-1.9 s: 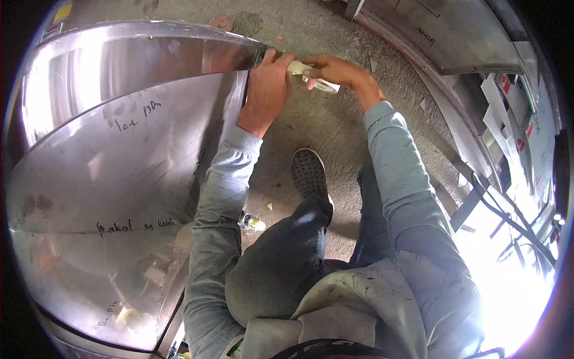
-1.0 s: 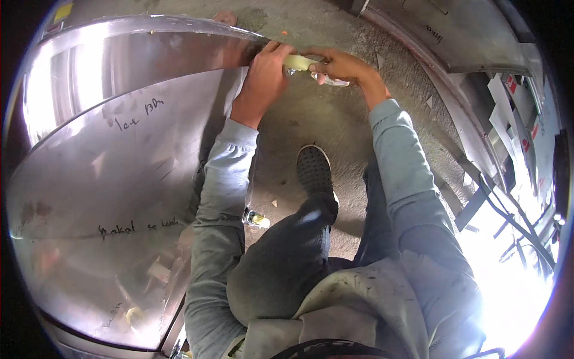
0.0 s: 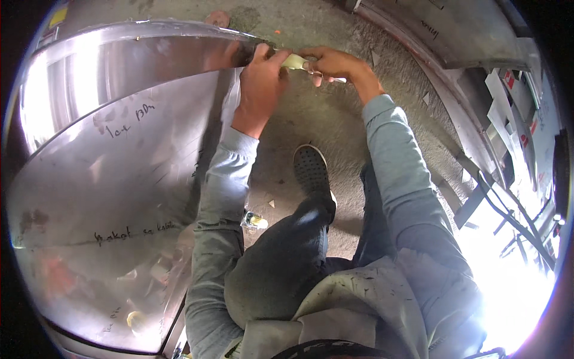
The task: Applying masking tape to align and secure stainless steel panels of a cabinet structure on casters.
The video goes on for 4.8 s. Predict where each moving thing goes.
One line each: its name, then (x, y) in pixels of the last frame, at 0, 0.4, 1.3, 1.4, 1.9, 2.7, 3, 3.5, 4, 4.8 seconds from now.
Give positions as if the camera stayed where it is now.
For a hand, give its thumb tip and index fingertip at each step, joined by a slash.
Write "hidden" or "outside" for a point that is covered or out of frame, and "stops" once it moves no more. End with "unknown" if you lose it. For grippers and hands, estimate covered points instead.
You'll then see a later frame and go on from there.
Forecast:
masking tape roll: (326, 76) (325, 75) (324, 76) (318, 73) (325, 77) (311, 67) (316, 68) (318, 68) (326, 79) (325, 73)
left hand: (286, 66)/(294, 52) (284, 67)/(298, 56) (281, 67)/(291, 53) (280, 66)/(291, 52) (290, 71)/(299, 56) (285, 74)/(299, 55) (283, 70)/(295, 57) (307, 71)/(307, 47) (308, 71)/(295, 44) (280, 60)/(288, 46)
right hand: (305, 64)/(299, 52) (311, 64)/(306, 54) (311, 67)/(307, 56) (307, 65)/(301, 54) (317, 68)/(311, 55) (310, 63)/(298, 53) (313, 66)/(307, 53) (307, 60)/(306, 50) (308, 63)/(304, 58) (308, 58)/(307, 54)

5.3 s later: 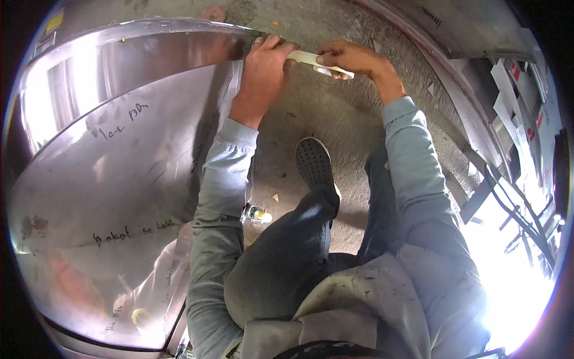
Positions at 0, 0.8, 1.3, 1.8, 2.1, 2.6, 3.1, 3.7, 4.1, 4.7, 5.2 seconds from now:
masking tape roll: (335, 70) (316, 78) (388, 84) (354, 49) (361, 44) (361, 44) (361, 44) (357, 53) hidden hidden hidden
left hand: (287, 58)/(297, 44) (303, 47)/(285, 41) (306, 50)/(281, 37) (299, 60)/(282, 41) (298, 61)/(277, 42) (290, 57)/(284, 44) (297, 112)/(294, 99) (284, 152)/(284, 138) (302, 251)/(306, 222) unknown
right hand: (312, 56)/(310, 56) (314, 50)/(311, 50) (370, 83)/(387, 54) (348, 62)/(361, 38) (298, 44)/(303, 43) (293, 33)/(287, 44) (384, 89)/(382, 77) (366, 69)/(372, 64) unknown

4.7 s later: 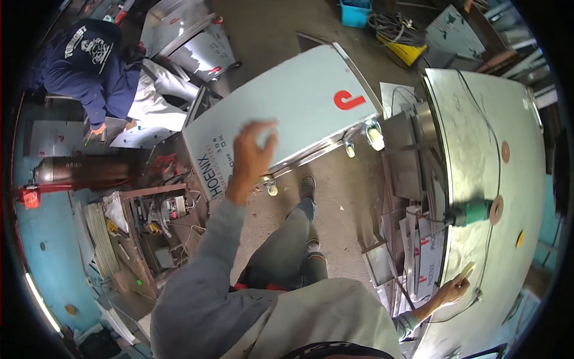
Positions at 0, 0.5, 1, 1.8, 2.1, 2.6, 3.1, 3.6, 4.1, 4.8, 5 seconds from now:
masking tape roll: (465, 272) (465, 257) (466, 257) (468, 261) (468, 257) (458, 283) (408, 279) (395, 293) (388, 308) (365, 276) (373, 262)
stainless steel cabinet on casters: (283, 121) (286, 127) (286, 134) (295, 164) (299, 170) (309, 193) (308, 200) (303, 227) (304, 241) (296, 195) (302, 180)
left hand: (275, 134)/(276, 122) (256, 69)/(241, 85) (255, 79)/(243, 92) (303, 186)/(279, 178) (314, 203)/(294, 191) (322, 236)/(306, 220) (311, 264)/(297, 251) (308, 296)/(296, 290) (301, 306)/(298, 301) (284, 268)/(283, 262) (254, 260)/(240, 254)
right hand: (463, 270)/(464, 274) (464, 245)/(472, 251) (463, 249)/(471, 252) (467, 250)/(473, 253) (467, 251)/(474, 253) (450, 275)/(450, 277) (398, 276)/(404, 270) (390, 290)/(393, 285) (383, 309)/(385, 298) (355, 274)/(359, 268) (361, 258)/(368, 256)

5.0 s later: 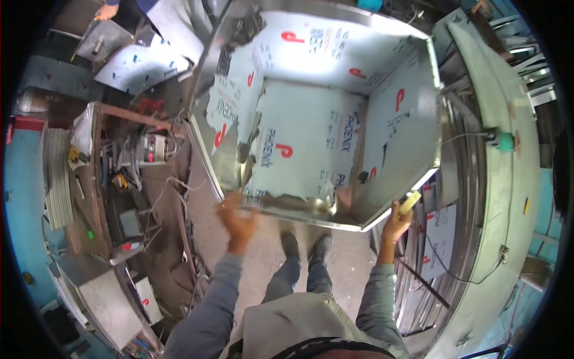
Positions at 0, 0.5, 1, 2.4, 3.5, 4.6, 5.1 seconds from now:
masking tape roll: (409, 203) (409, 138) (405, 61) outside outside outside outside
stainless steel cabinet on casters: (309, 126) (301, 56) outside outside outside outside outside
left hand: (252, 202)/(235, 191) (219, 111)/(197, 108) (227, 41)/(217, 36) outside outside outside outside
right hand: (395, 198)/(401, 198) (395, 132)/(401, 139) (389, 56)/(397, 63) outside outside outside outside

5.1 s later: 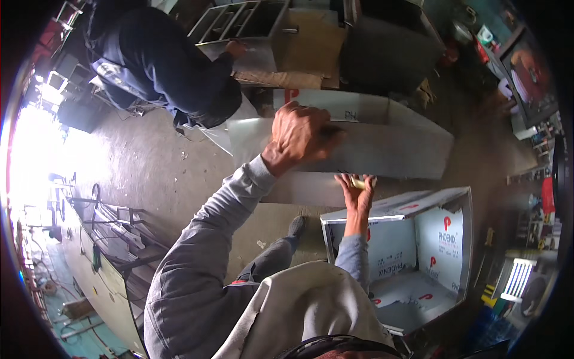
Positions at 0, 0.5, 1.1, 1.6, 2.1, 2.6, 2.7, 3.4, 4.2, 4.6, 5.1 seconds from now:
masking tape roll: (358, 183) hidden hidden (264, 236) (252, 244) (273, 260) (270, 255) (236, 215) (120, 111) (116, 106) (116, 99)
folded stainless steel cover panel: (345, 148) (343, 206) outside (125, 350) (96, 327) (103, 309) (107, 312) (106, 296) (70, 141) (70, 141) hidden
left hand: (340, 137)/(326, 129) (326, 295)/(298, 286) outside outside (103, 344)/(103, 345) (107, 328)/(104, 325) (108, 322)/(108, 322) (112, 284)/(110, 288) (121, 127)/(127, 123) (117, 119)/(123, 119) (116, 111)/(121, 109)
right hand: (373, 174)/(365, 166) (375, 200)/(364, 192) (320, 255)/(317, 255) (260, 246)/(264, 246) (246, 249)/(253, 247) (265, 266)/(274, 263) (265, 264)/(270, 259) (233, 217)/(237, 216) (111, 109)/(109, 110) (108, 102)/(107, 101) (108, 98)/(107, 96)

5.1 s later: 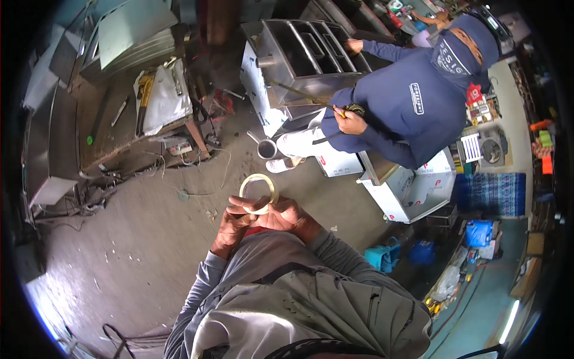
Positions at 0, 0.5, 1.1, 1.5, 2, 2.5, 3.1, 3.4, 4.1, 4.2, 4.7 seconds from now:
masking tape roll: (258, 193) (324, 186) (328, 223) (348, 198) (354, 205) (357, 194) (338, 200) (343, 213) hidden hidden hidden
left hand: (255, 214)/(257, 203) (210, 208)/(212, 202) (212, 224)/(215, 227) (247, 215)/(241, 219) (242, 217)/(241, 219) (242, 221)/(240, 222) (233, 203)/(230, 199) (239, 126)/(236, 116) (279, 79)/(274, 60) (282, 81)/(275, 60) (280, 87)/(273, 72)
right hand: (284, 196)/(260, 199) (319, 196)/(313, 195) (323, 218)/(323, 226) (343, 200)/(342, 203) (349, 210)/(349, 210) (351, 198)/(350, 198) (333, 201)/(334, 203) (336, 215)/(338, 216) (331, 127)/(330, 125) stops

